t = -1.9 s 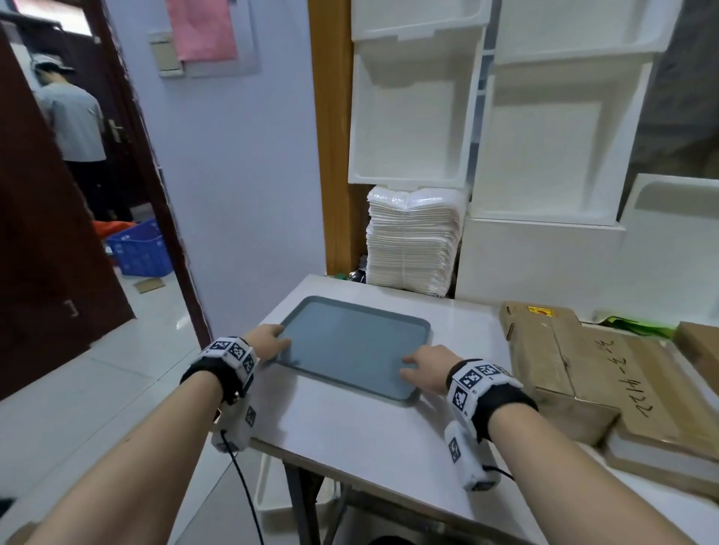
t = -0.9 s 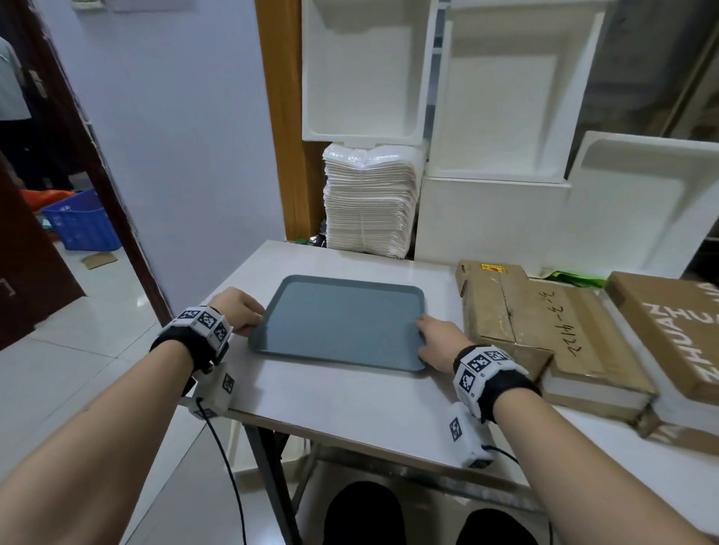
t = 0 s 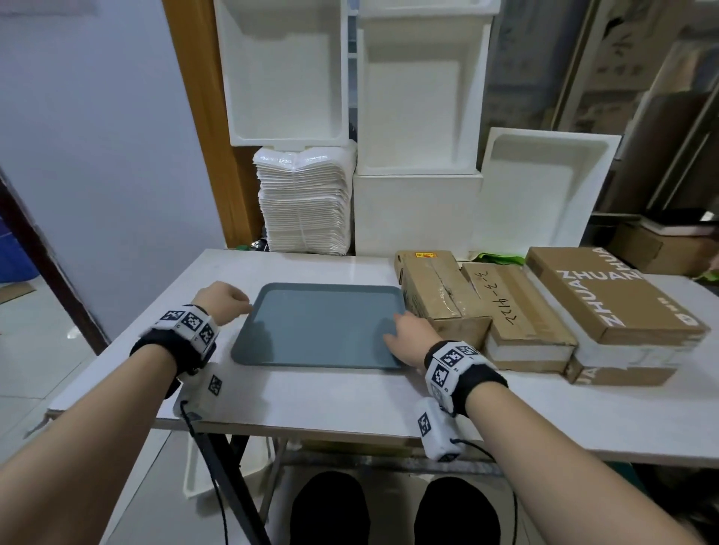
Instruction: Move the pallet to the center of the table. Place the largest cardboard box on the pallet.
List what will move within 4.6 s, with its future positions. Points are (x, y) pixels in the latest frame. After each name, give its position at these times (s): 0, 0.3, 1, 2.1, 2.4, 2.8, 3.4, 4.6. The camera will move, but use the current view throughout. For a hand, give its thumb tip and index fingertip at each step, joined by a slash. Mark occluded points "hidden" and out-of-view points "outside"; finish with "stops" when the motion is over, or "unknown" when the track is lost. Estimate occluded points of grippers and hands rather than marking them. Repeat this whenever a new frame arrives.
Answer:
gray-blue plastic tray: (324, 325) (348, 340) stops
large ZHUAN cardboard box: (609, 312) (609, 312) (609, 312) (622, 313) (633, 285) (614, 226) (408, 212) (324, 292)
left hand: (250, 308)/(248, 311) (341, 233)/(337, 240) (584, 214)/(551, 250) (621, 274)/(633, 293) (626, 245)/(631, 265) (601, 175)/(603, 200) (372, 128)/(374, 174) (276, 250)/(303, 271)
right hand: (390, 332)/(397, 329) (379, 279)/(392, 269) (611, 242)/(606, 260) (680, 300)/(680, 317) (695, 270)/(690, 290) (681, 204)/(673, 224) (461, 182)/(457, 214) (352, 290)/(358, 308)

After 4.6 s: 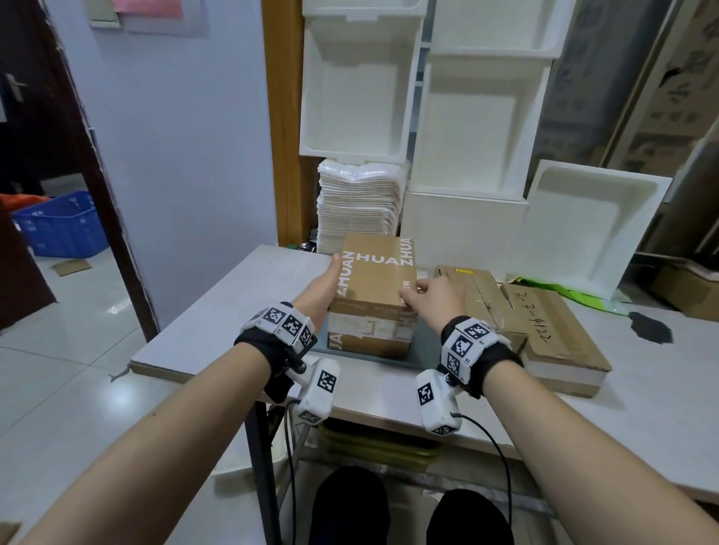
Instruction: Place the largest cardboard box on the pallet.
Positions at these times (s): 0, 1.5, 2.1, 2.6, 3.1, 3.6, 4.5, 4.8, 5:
left hand: (341, 247)/(357, 270) (343, 239)/(371, 260) (343, 248)/(368, 264) (340, 207)/(326, 226) (332, 209)/(336, 232) (316, 213)/(319, 234) (310, 201)/(314, 233) (303, 203)/(317, 242) (304, 204)/(317, 240)
right hand: (402, 291)/(406, 308) (402, 271)/(399, 272) (400, 272)/(400, 270) (384, 294)/(398, 262) (388, 309)/(401, 260) (406, 298)/(410, 253) (438, 248)/(455, 254) (435, 251)/(444, 258) (444, 241)/(450, 248)

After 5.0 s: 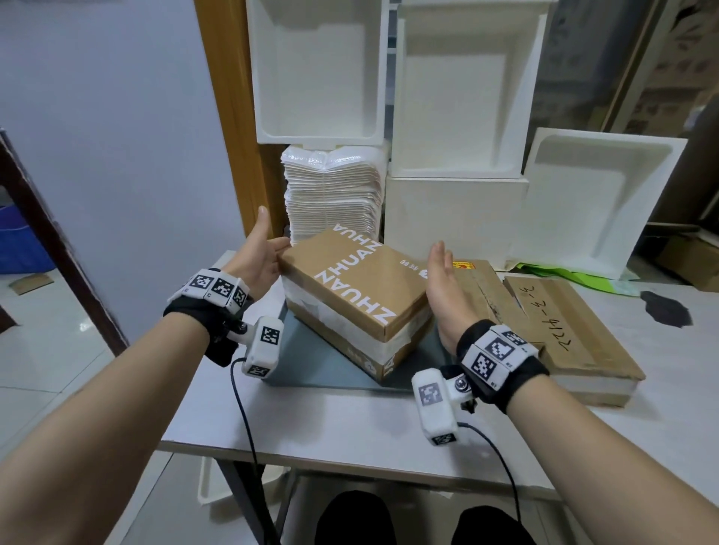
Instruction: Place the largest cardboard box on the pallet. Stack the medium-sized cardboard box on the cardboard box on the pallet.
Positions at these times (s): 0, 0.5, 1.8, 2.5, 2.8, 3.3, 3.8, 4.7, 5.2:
large ZHUAN cardboard box: (359, 299) (353, 307) (351, 316) (358, 328) (360, 328) (359, 328) (382, 334) stops
left hand: (264, 209)/(287, 247) (256, 221)/(280, 263) (260, 234)/(313, 267) (259, 260)/(312, 282) (260, 276)/(318, 293) (264, 289)/(313, 303) (251, 250)/(282, 279) (441, 200)/(449, 236) (571, 266)/(557, 302)
right hand: (439, 241)/(446, 245) (429, 234)/(438, 244) (437, 263)/(442, 269) (440, 256)/(437, 277) (454, 276)/(425, 282) (450, 308)/(435, 321) (473, 289)/(434, 301) (605, 265)/(562, 283) (689, 297)/(638, 315)

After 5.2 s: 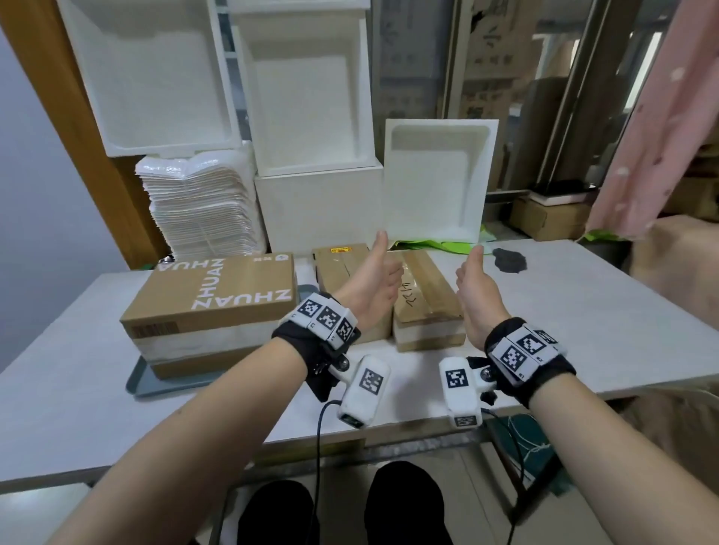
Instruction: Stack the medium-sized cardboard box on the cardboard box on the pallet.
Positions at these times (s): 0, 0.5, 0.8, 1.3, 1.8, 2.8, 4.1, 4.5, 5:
medium cardboard box with handwritten 3-3-4122: (425, 298) (422, 297) (428, 296) (416, 256) (302, 241) (225, 257) (235, 254) (235, 245) (216, 241)
left hand: (385, 233)/(397, 267) (403, 260)/(397, 279) (410, 257)/(408, 277) (385, 212)/(385, 245) (257, 192)/(264, 227) (153, 198)/(186, 240) (186, 178)/(219, 213) (152, 175)/(192, 207) (90, 190)/(139, 224)
right hand: (477, 244)/(462, 267) (472, 266)/(458, 289) (472, 268)/(455, 290) (463, 231)/(449, 252) (350, 204)/(337, 230) (237, 261)/(270, 229) (249, 278)/(259, 243) (261, 260)/(271, 220) (273, 236)/(273, 206)

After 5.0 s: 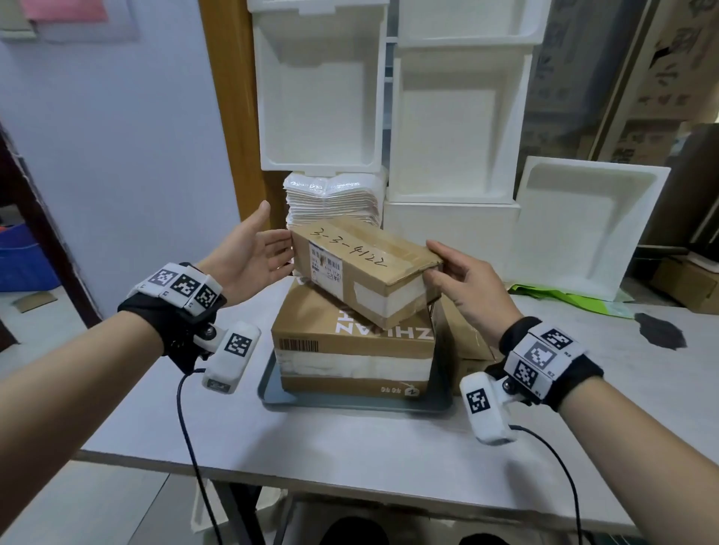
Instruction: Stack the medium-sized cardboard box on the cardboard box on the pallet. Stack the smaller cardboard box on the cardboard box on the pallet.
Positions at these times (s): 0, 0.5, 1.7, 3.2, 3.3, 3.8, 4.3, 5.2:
medium cardboard box with handwritten 3-3-4122: (365, 267) (363, 279) (353, 278) (349, 306) (349, 307) (348, 312) (382, 342) (382, 342)
small taped cardboard box: (466, 343) (466, 343) (466, 343) (466, 343) (466, 343) (466, 343) (466, 343) (500, 352)
left hand: (272, 206)/(293, 239) (266, 225)/(283, 255) (268, 223)/(305, 247) (275, 243)/(319, 260) (274, 245)/(317, 262) (272, 241)/(306, 253) (363, 157)/(367, 179) (499, 298)/(467, 313)
right hand: (427, 272)/(428, 240) (437, 279)/(451, 253) (424, 242)/(450, 245) (413, 268)/(434, 261) (413, 266)/(441, 261) (420, 258)/(438, 264) (497, 240)/(501, 250) (511, 307)/(502, 319)

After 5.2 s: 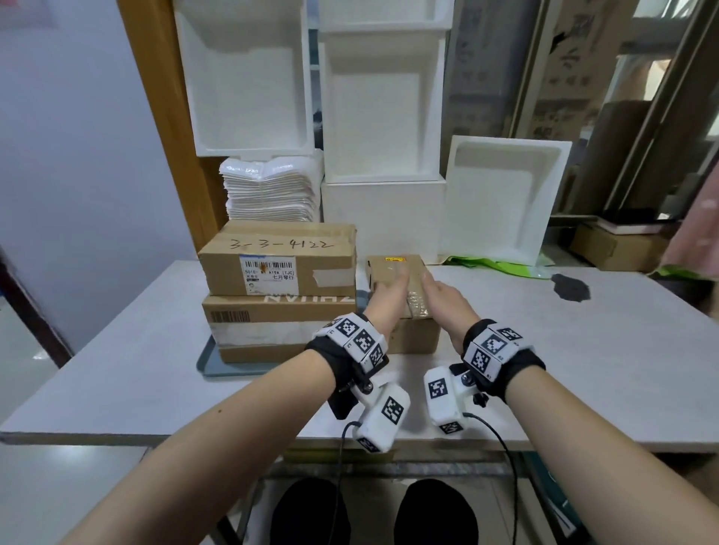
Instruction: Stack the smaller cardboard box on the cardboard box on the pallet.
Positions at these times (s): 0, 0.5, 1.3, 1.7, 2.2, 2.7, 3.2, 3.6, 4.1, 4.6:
small taped cardboard box: (409, 306) (409, 299) (391, 174) (274, 175) (251, 218) (268, 215) (278, 211) (281, 205) (269, 195) (267, 204)
left hand: (408, 260)/(390, 278) (412, 267)/(391, 287) (393, 115)/(407, 153) (273, 122)/(309, 154) (237, 164)/(277, 197) (236, 129)/(248, 167) (244, 134)/(261, 172) (237, 129)/(261, 167) (196, 132)/(224, 166) (191, 154)/(212, 184)
right hand: (423, 268)/(423, 282) (429, 282)/(430, 301) (434, 132)/(417, 160) (335, 132)/(326, 162) (300, 188)/(299, 187) (288, 209)/(306, 187) (292, 232)/(308, 186) (302, 228)/(325, 172) (334, 210)/(347, 169) (339, 207)/(342, 193)

